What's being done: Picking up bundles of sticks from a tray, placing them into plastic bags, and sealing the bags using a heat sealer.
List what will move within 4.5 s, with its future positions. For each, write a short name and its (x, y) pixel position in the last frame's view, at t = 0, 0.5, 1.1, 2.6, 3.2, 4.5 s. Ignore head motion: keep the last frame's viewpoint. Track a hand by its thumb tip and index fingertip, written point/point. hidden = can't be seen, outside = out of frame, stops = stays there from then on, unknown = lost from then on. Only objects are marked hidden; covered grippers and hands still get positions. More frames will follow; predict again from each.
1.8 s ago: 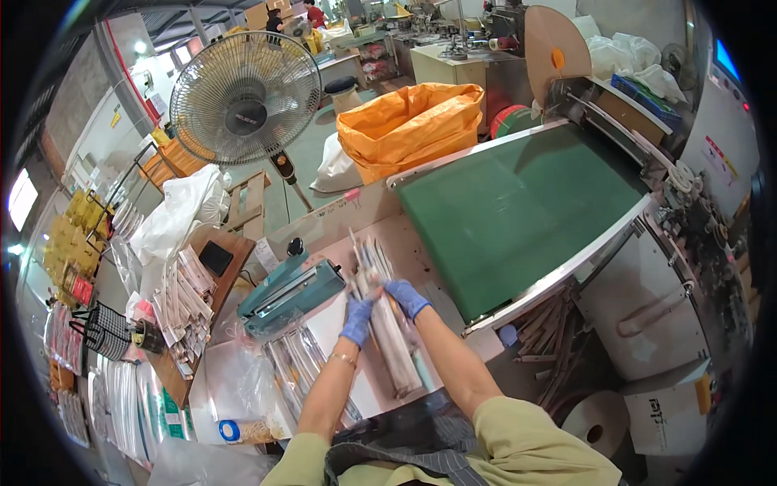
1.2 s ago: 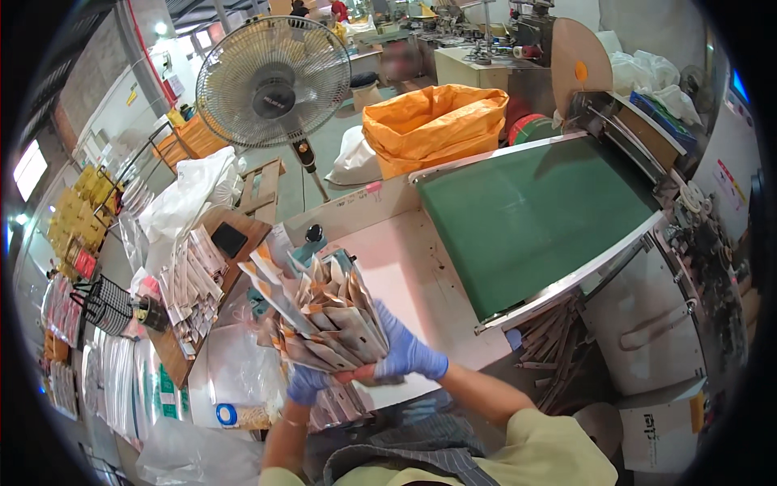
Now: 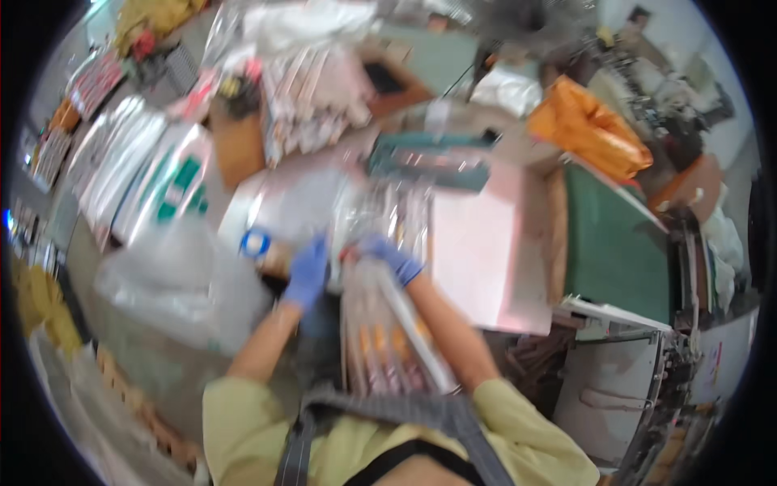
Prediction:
bundle of paper-wrapped sticks: (382, 328) (437, 325) (518, 244) (418, 228) (380, 263) (181, 286)
clear plastic bag: (334, 225) (443, 307) (517, 237) (416, 219) (379, 251) (177, 283)
sealed clear pack of sticks: (395, 219) (395, 219) (395, 219) (395, 219) (409, 305) (153, 312)
left hand: (322, 254)/(325, 234) (402, 345)/(423, 339) (496, 179)/(495, 173) (408, 191)/(402, 199) (369, 253)/(362, 232) (144, 300)/(136, 274)
right hand: (353, 253)/(344, 256) (449, 345)/(432, 338) (579, 249)/(581, 243) (465, 149)/(465, 144) (384, 276)/(419, 259) (208, 308)/(203, 278)

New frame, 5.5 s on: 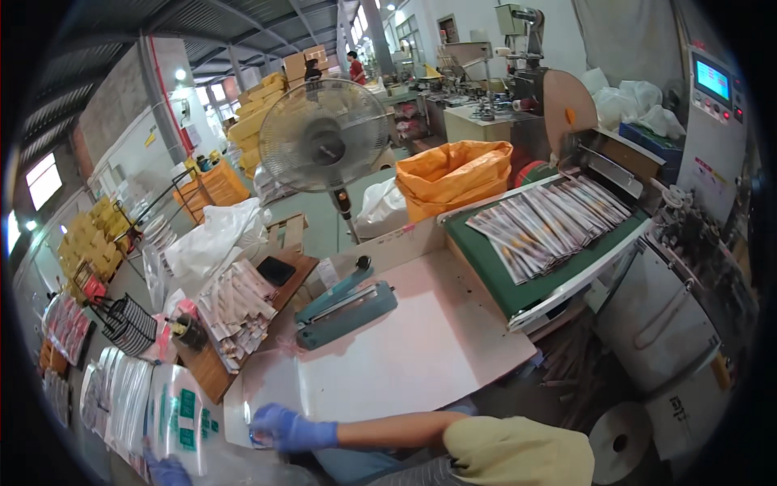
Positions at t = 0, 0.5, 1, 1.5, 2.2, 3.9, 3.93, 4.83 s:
large translucent plastic sack: (225, 462) (226, 472) (229, 485) stops
bundle of paper-wrapped sticks: (546, 225) (546, 225) (546, 225) (546, 225) (546, 225) (463, 284) (463, 286) (431, 234)
left hand: (174, 457)/(158, 450) (401, 363)/(386, 341) (433, 317)/(423, 302) (429, 318)/(420, 304) (439, 315)/(432, 298) (427, 284)/(403, 290) (427, 286)/(404, 289) (398, 331)/(375, 294)
right hand: (265, 439)/(262, 433) (507, 353)/(510, 351) (510, 351)/(510, 348) (512, 351)/(514, 344) (524, 345)/(527, 338) (429, 272)/(447, 265) (429, 274)/(446, 270) (402, 342)/(391, 278)

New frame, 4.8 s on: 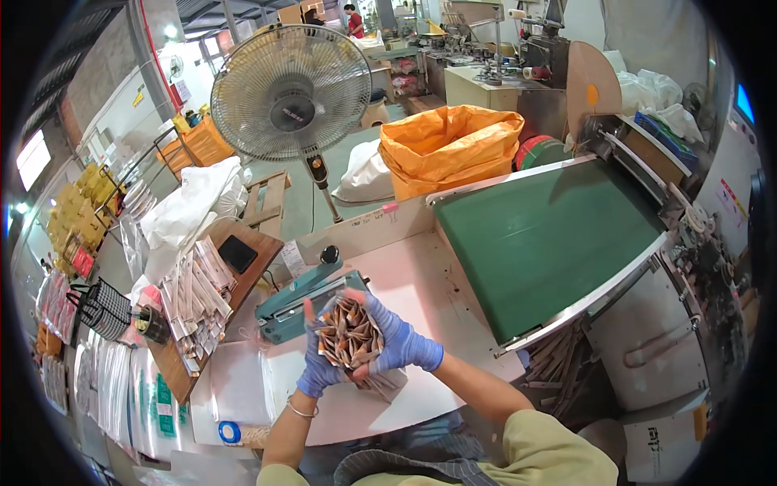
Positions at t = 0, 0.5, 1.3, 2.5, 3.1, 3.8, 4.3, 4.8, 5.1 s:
bundle of paper-wrapped sticks: (352, 338) (377, 435) (363, 439) (354, 439) (373, 446) (387, 437) (330, 376) (328, 392) (372, 367)
clear plastic bag: (237, 383) (237, 383) (255, 383) (267, 376) (296, 383) (369, 407) (325, 368) (325, 386) (364, 354)
left hand: (358, 356)/(341, 300) (340, 400)/(363, 395) (265, 385)/(261, 383) (304, 409)/(303, 401) (281, 393)/(282, 374) (365, 456)/(375, 446) (259, 349)/(261, 335) (316, 371)/(291, 375) (375, 355)/(350, 321)
right hand: (360, 371)/(354, 294) (334, 385)/(324, 385) (318, 394)/(320, 401) (309, 396)/(309, 401) (326, 397)/(327, 402) (397, 418)/(392, 402) (379, 361)/(373, 361) (334, 355)/(332, 344) (338, 273)/(338, 268)

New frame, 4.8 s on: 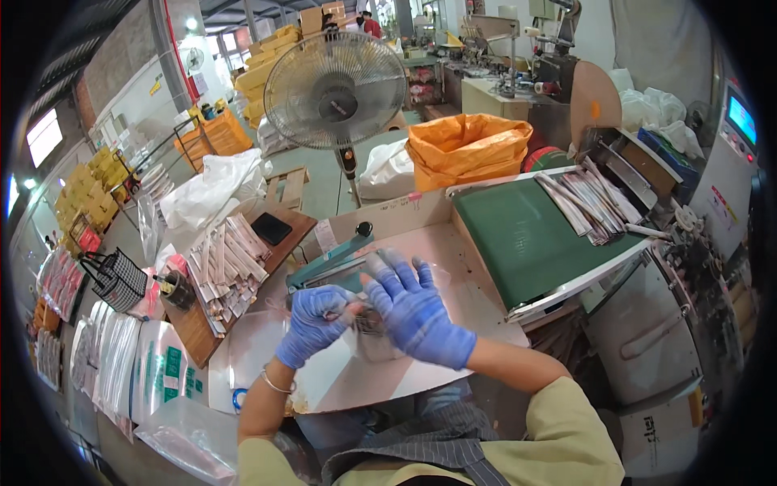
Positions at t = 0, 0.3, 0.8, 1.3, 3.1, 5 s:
bundle of paper-wrapped sticks: (374, 326) (392, 318) (360, 317) (356, 332) (361, 341) (361, 341)
clear plastic bag: (371, 321) (388, 307) (358, 312) (353, 324) (358, 334) (358, 334)
single paper-wrapped stick: (647, 231) (647, 231) (647, 231) (647, 231) (647, 231) (534, 278)
left hand: (360, 312)/(337, 315) (401, 316)/(379, 287) (341, 292)/(343, 291) (345, 360)/(340, 351) (253, 339)/(248, 337) (406, 272)/(402, 271)
right hand: (382, 291)/(384, 279) (376, 238)/(377, 233) (358, 225)/(359, 229) (363, 244)/(363, 242) (514, 272)/(517, 263) (528, 291)/(530, 270)

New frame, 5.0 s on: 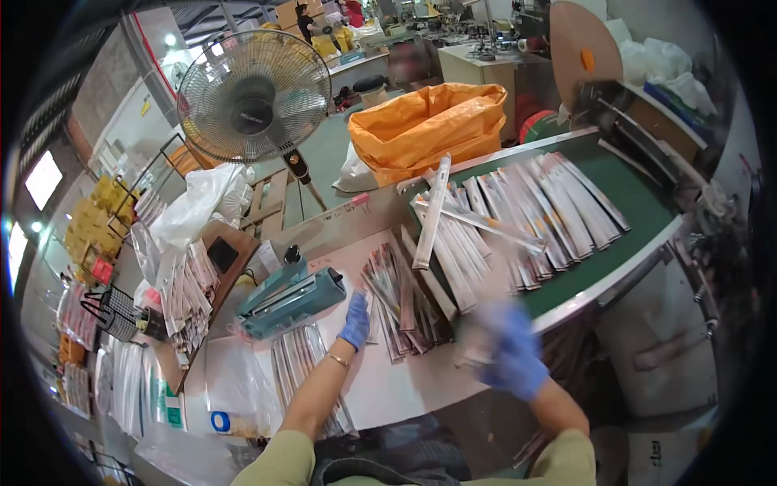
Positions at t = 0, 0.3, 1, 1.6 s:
bundle of paper-wrapped sticks: (504, 231) (458, 255) (384, 299) (346, 328)
left hand: (363, 290)/(364, 286) (387, 299)/(361, 287) (390, 275)/(367, 279) (378, 308)/(383, 303)
right hand: (478, 346)/(478, 320) (452, 253)/(450, 241) (402, 259)/(429, 245) (383, 298)/(379, 305)

